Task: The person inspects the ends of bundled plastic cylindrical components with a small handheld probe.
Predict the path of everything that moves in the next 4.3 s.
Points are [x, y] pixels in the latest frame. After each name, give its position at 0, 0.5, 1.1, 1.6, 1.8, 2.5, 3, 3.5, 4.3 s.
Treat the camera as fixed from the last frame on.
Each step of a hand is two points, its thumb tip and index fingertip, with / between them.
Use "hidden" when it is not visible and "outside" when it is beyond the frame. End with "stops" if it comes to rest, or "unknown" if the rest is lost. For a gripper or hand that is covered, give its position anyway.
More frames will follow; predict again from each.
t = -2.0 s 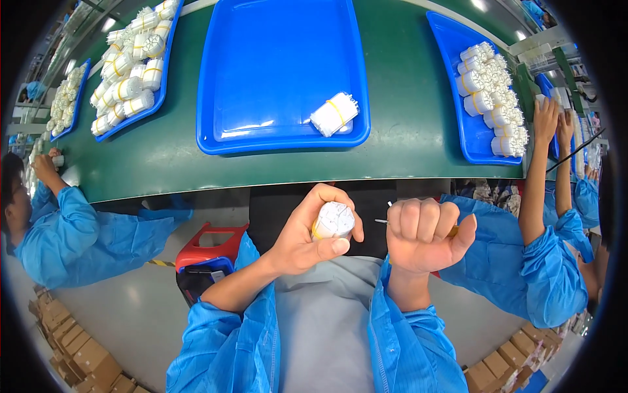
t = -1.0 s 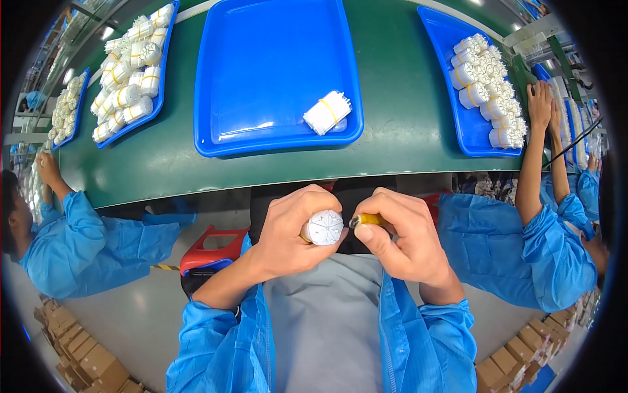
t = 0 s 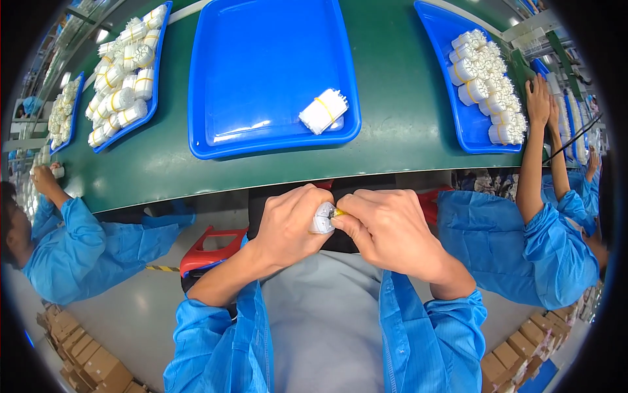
yellow handheld probe: [339, 212] [475, 154] [501, 182] [426, 226] [434, 228] [470, 216] [476, 253] [462, 227] [451, 242]
white banded component bundle: [323, 218] [250, 54] [242, 8] stops
white banded component bundle: [502, 134] [502, 134] [491, 140] [393, 194] [392, 209] [379, 209] [379, 213] [375, 210] [364, 216]
left hand: [333, 218]/[328, 203] [217, 96]/[232, 72] [389, 209]/[394, 165] [401, 220]/[394, 169] [399, 230]/[395, 190] [372, 208]/[382, 189] [372, 215]/[384, 188] [370, 218]/[382, 188] [372, 227]/[376, 194]
right hand: [341, 218]/[350, 214] [459, 139]/[465, 140] [489, 160]/[498, 167] [406, 215]/[418, 193] [414, 211]/[413, 187] [489, 200]/[458, 224] [510, 252]/[456, 258] [485, 207]/[447, 235] [476, 225]/[435, 246]

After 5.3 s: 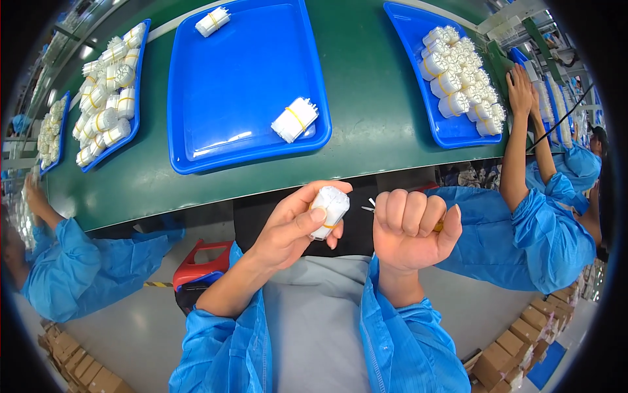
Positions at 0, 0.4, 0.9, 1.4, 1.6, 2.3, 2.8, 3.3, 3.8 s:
yellow handheld probe: [438, 225] [436, 225] [434, 225] [446, 211] [464, 170] [426, 216] [374, 232] [380, 210] [358, 202]
white banded component bundle: [329, 211] [326, 223] [318, 224] [255, 157] [216, 87] [195, 143] stops
white banded component bundle: [453, 105] [453, 105] [453, 105] [453, 105] [453, 105] [391, 170] [327, 213] [345, 235] [342, 221]
left hand: [325, 211]/[347, 190] [336, 251]/[341, 196] [316, 232]/[323, 199] [230, 146]/[252, 123] [181, 109]/[217, 91] [332, 212]/[343, 173] [332, 239]/[324, 190] [351, 234]/[349, 234] [343, 225]/[352, 214]

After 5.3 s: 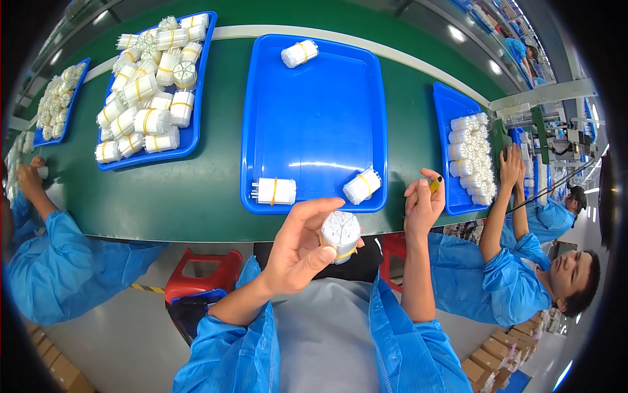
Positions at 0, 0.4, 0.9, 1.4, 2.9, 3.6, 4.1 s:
yellow handheld probe: [435, 185] [433, 188] [428, 187] [413, 183] [469, 221] [421, 216] [428, 201]
white banded component bundle: [275, 192] [275, 192] [275, 192] [276, 189] [361, 168] stops
white banded component bundle: [339, 235] [341, 217] [345, 89] stops
white banded component bundle: [362, 186] [362, 186] [362, 186] [363, 178] [358, 110] stops
white banded component bundle: hidden hidden hidden hidden [449, 205] [396, 216] [405, 238]
left hand: [333, 253]/[340, 205] [333, 226]/[345, 198] [356, 191]/[360, 157] [352, 190]/[368, 163] [411, 234]/[408, 192] [402, 229]/[396, 205] [401, 255]/[412, 219]
right hand: [425, 177]/[422, 170] [423, 179]/[421, 173] [420, 180]/[418, 173] [405, 177]/[405, 169] [465, 219]/[459, 200] [429, 200]/[412, 216] [426, 192]/[415, 212]

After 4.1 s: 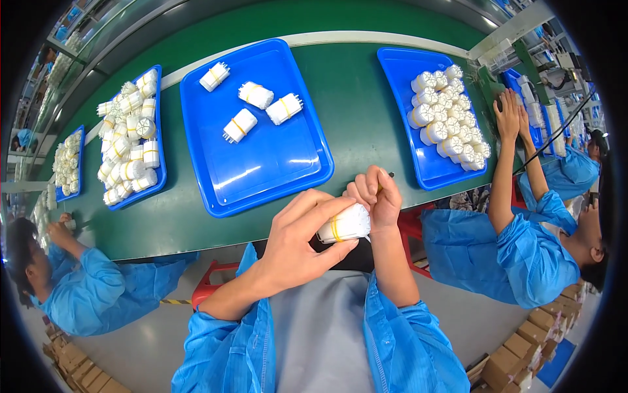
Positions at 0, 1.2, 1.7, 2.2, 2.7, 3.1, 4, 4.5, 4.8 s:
yellow handheld probe: [389, 177] [388, 172] [386, 173] [387, 172] [410, 187] [427, 199] [399, 233] [393, 222] [373, 212]
white banded component bundle: [344, 224] [330, 222] [329, 211] [330, 216] [281, 178] [241, 114] stops
white banded component bundle: hidden hidden hidden hidden hidden [447, 163] [371, 214] [356, 232] [356, 239]
left hand: [348, 241]/[350, 203] [343, 236]/[328, 218] [336, 235]/[331, 191] [336, 232]/[331, 188] [259, 179]/[271, 161] [222, 175]/[230, 153] [368, 230]/[369, 190] [370, 248]/[361, 220] [365, 236]/[371, 237]
right hand: [384, 168]/[377, 192] [381, 165]/[376, 188] [383, 165]/[377, 187] [382, 164]/[378, 187] [382, 169]/[375, 189] [410, 186]/[409, 195] [379, 234]/[388, 195] [385, 227]/[357, 196] [369, 215]/[328, 202]

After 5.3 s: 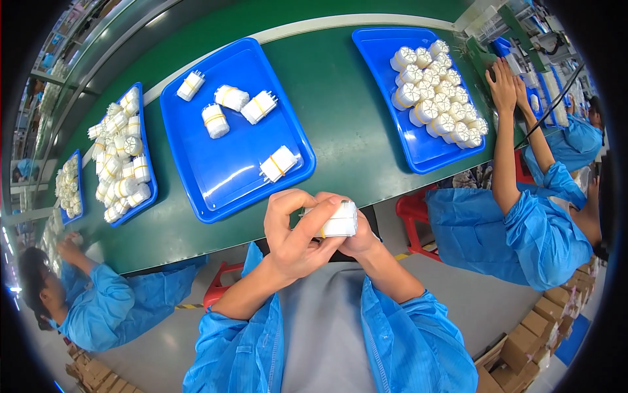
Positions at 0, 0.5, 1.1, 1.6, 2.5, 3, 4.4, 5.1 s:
yellow handheld probe: [350, 207] [343, 208] [366, 196] [377, 201] [403, 214] [427, 217] [385, 232] [366, 217]
white banded component bundle: [332, 219] [314, 208] [312, 210] [316, 216] [324, 225] [313, 225] [204, 177] [204, 177]
white banded component bundle: hidden hidden hidden hidden hidden [423, 145] [342, 221] [352, 247]
left hand: [336, 224]/[336, 202] [333, 215]/[313, 189] [308, 206]/[317, 192] [300, 207]/[330, 191] [339, 234]/[333, 211] [338, 245]/[332, 201] [351, 242]/[348, 189] [354, 236]/[354, 238]
right hand: [334, 211]/[315, 213] [325, 212]/[312, 211] [345, 192]/[354, 211] [366, 185]/[367, 211] [413, 193]/[395, 229] [449, 195]/[417, 230] [357, 240]/[358, 195] [362, 215]/[323, 214]

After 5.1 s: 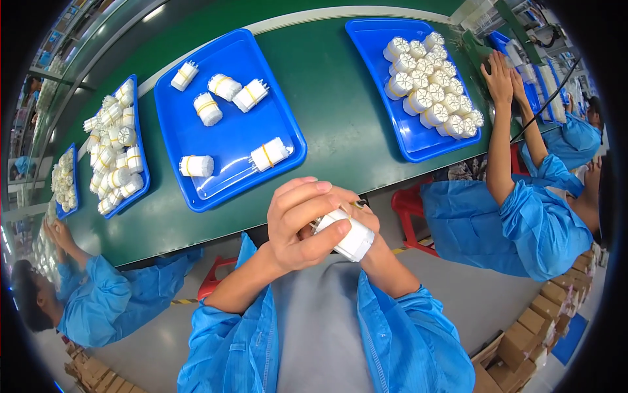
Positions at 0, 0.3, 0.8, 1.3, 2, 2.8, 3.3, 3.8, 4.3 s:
yellow handheld probe: [359, 204] [355, 204] [349, 204] [360, 199] [364, 195] [408, 169] [415, 113] [419, 179] [369, 195]
white banded component bundle: [344, 234] [342, 220] [312, 193] [299, 190] [297, 204] [239, 149] [217, 135] stops
white banded component bundle: [417, 102] [417, 102] [417, 102] [417, 102] [417, 102] [417, 102] [415, 102] [382, 163] [328, 177]
left hand: [347, 223]/[346, 224] [338, 222]/[340, 202] [327, 206]/[309, 177] [279, 179]/[310, 170] [302, 218]/[318, 176] [216, 154]/[249, 138] [235, 174]/[254, 152] [358, 203]/[345, 151] [330, 195]/[323, 148]
right hand: [355, 202]/[315, 201] [342, 210]/[310, 198] [328, 199]/[316, 206] [348, 186]/[337, 205] [353, 182]/[342, 201] [388, 153]/[383, 155] [407, 108]/[422, 95] [400, 170]/[399, 143] [346, 194]/[348, 169]

